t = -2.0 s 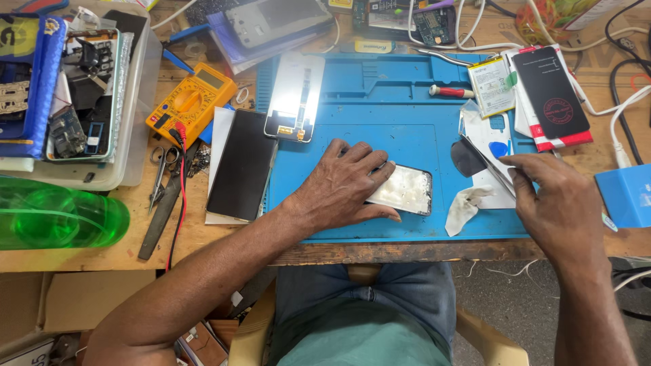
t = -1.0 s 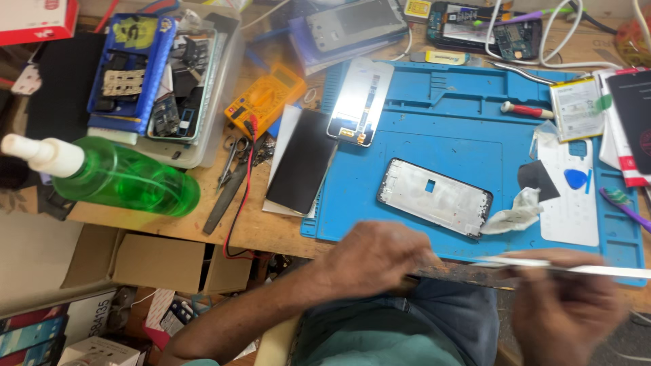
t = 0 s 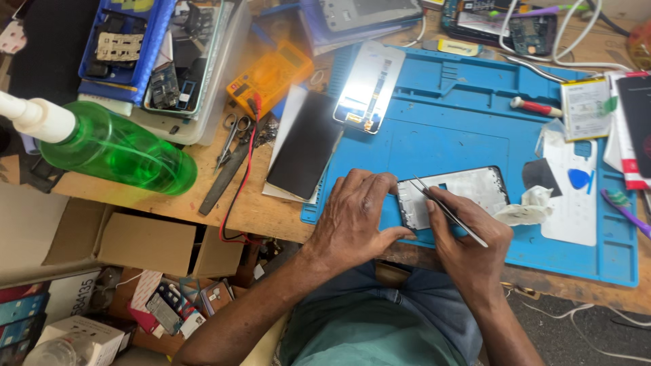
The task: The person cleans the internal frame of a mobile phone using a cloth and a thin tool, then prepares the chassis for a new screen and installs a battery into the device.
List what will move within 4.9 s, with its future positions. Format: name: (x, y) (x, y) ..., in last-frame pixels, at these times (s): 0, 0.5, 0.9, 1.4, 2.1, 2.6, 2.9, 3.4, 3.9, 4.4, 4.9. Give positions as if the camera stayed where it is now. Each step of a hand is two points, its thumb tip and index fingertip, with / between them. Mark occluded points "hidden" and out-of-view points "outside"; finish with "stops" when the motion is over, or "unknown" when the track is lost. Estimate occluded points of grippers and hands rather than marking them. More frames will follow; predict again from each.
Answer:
metal tweezers: (450, 213) (441, 211) (447, 210) (456, 214) (465, 213) (525, 209) (503, 207) (527, 200) (505, 200) (502, 214) (525, 216)
left hand: (409, 237)/(395, 189) (408, 232)/(392, 187) (411, 231)/(395, 185) (410, 231)/(400, 188) (408, 237)/(407, 181) (407, 236)/(408, 182) (423, 240)/(420, 179) stops
right hand: (432, 202)/(434, 186) (422, 204)/(425, 187) (428, 203)/(429, 185) (437, 200)/(440, 181) (456, 197)/(458, 183) (492, 194)/(490, 180) (482, 199)/(482, 186) (484, 187)/(482, 175) (494, 188)/(494, 174) (500, 198)/(504, 180) (503, 198)/(504, 181)

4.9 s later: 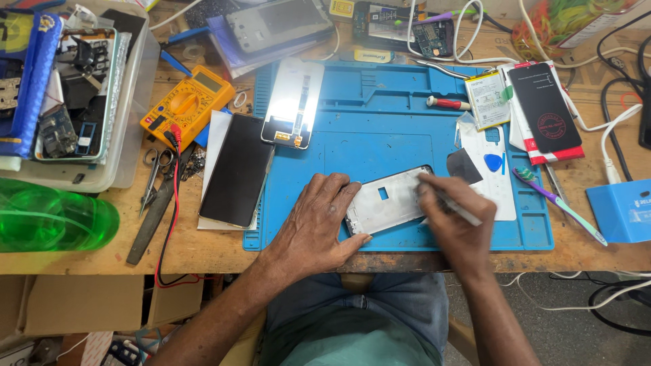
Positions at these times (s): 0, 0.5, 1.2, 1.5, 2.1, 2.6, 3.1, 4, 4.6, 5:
silver phone chassis with black rim: (392, 201) (391, 201) (392, 199) (389, 199) (393, 197) (384, 198) (382, 207) (404, 198) (415, 196) (413, 195)
metal tweezers: (450, 201) (431, 216) (389, 230) (406, 225) (490, 176) stops
crumpled white cloth: (455, 200) (455, 200) (455, 200) (455, 200) (460, 207) (341, 181) (344, 191) (494, 176) (464, 256) (511, 218)
left hand: (366, 241)/(355, 185) (365, 242)/(354, 185) (362, 237)/(351, 178) (364, 240)/(349, 180) (370, 246)/(355, 187) (358, 242)/(333, 169) (355, 240)/(335, 175) (380, 233)/(385, 186) (417, 229)/(425, 168) (418, 224)/(445, 192)
right hand: (429, 188)/(428, 173) (414, 200)/(412, 183) (381, 213)/(378, 191) (380, 199)/(377, 182) (468, 205)/(480, 184) (353, 192)/(346, 183) (352, 187)/(352, 175) (502, 177)/(506, 167) (477, 253)/(463, 242) (522, 232)/(512, 215)

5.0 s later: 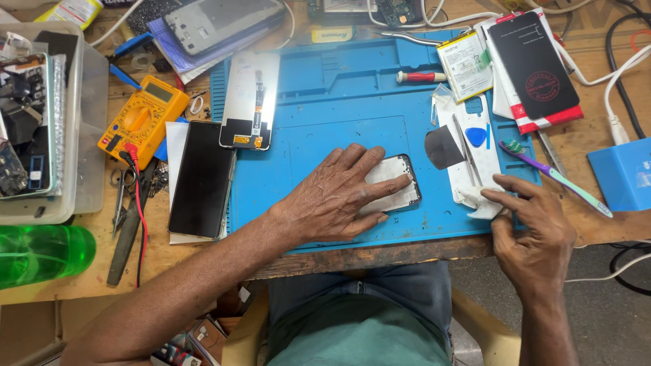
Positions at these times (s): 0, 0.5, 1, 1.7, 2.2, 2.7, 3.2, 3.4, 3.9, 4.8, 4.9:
silver phone chassis with black rim: (374, 188) (373, 188) (372, 188) (353, 178) (346, 179) stops
purple and green toothbrush: (557, 176) (557, 176) (557, 176) (551, 136) (390, 173) (384, 176) (385, 183) (382, 183) (374, 181) (414, 180) (412, 179)
left hand: (384, 218)/(408, 181) (382, 217)/(407, 182) (378, 218)/(405, 183) (362, 209)/(382, 166) (358, 206)/(378, 162) (356, 205)/(373, 162) stops
right hand: (503, 212)/(488, 195) (504, 207)/(494, 196) (505, 204)/(495, 189) (548, 154)/(546, 141) (414, 188)/(392, 153) (412, 195)/(390, 155) (416, 201)/(394, 160) (409, 200)/(385, 155) (410, 197)/(384, 156) (432, 201)/(419, 166) (432, 201)/(417, 165)

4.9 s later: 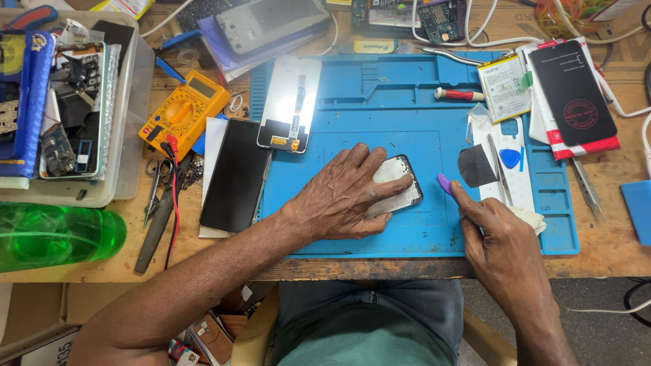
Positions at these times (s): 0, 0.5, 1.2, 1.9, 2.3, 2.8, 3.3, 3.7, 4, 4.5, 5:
metal tweezers: (499, 171) (499, 171) (499, 171) (539, 165) (519, 206) (481, 216) (455, 209) (453, 209) (447, 208) stops
purple and green toothbrush: (458, 198) (433, 191) (433, 187) (520, 177) stops
left hand: (383, 218)/(408, 179) (387, 219)/(412, 177) (383, 219)/(407, 179) (398, 216)/(399, 166) (440, 235)/(444, 216) (392, 224)/(402, 178) (388, 223)/(392, 183) stops
right hand: (463, 220)/(452, 184) (442, 215)/(428, 175) (459, 197)/(437, 164) (527, 180)/(533, 148) (500, 211)/(530, 199) (460, 201)/(456, 186) (430, 196)/(430, 182) (429, 196)/(429, 180) (424, 194)/(423, 178) (422, 186)/(419, 173) (419, 185)/(418, 169)

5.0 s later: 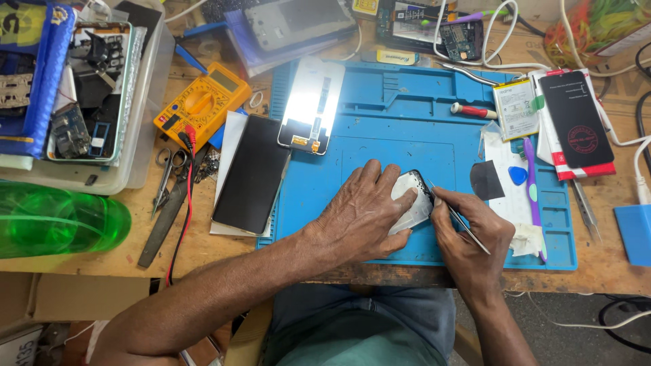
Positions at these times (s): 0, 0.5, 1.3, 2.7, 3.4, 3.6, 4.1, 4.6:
metal tweezers: (460, 220) (460, 219) (452, 208) (451, 239) (446, 231) (430, 219) (509, 230) (478, 238)
crumpled white cloth: (527, 240) (527, 240) (527, 240) (527, 240) (527, 240) (527, 240) (545, 233) (564, 225)
left hand: (403, 232)/(406, 193) (402, 230)/(408, 192) (402, 232)/(409, 192) (393, 247)/(395, 204) (393, 244)/(394, 202) (391, 247)/(393, 203) (381, 252)/(381, 204) (361, 257)/(352, 192)
right hand: (438, 196)/(438, 181) (438, 193)/(438, 179) (431, 192)/(432, 178) (432, 197)/(429, 183) (430, 191)/(429, 175) (422, 192)/(421, 176) (489, 220)/(511, 237) (556, 226)/(558, 213)

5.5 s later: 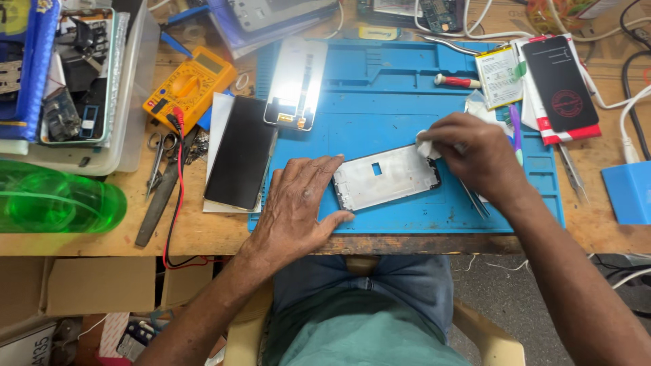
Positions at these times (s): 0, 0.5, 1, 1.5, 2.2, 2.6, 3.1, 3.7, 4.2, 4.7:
silver phone chassis with black rim: (387, 177) (387, 176) (384, 150) (384, 152) (378, 155) (383, 158) (363, 160) (371, 156) stops
metal tweezers: (472, 195) (472, 195) (472, 195) (472, 195) (472, 195) (472, 195) (467, 188) (480, 161) (463, 166) (457, 175)
crumpled white cloth: (427, 146) (435, 168) (427, 158) (400, 175) (352, 188) (439, 194) stops
left hand: (351, 220)/(337, 157) (349, 216)/(336, 158) (348, 212)/(337, 165) (328, 205)/(335, 167) (318, 198)/(327, 146) (384, 209)/(379, 148) (416, 228)/(424, 183) (390, 182)/(404, 142) (391, 177)/(396, 142) (388, 180)/(398, 143)
right hand: (438, 148)/(426, 139) (452, 190)/(436, 172) (438, 164)/(426, 153) (402, 177)/(389, 171) (369, 211)/(347, 195) (466, 194)/(470, 168) (464, 208)/(471, 172) (445, 163)/(449, 151) (431, 161)/(437, 151) (427, 162)/(433, 156)

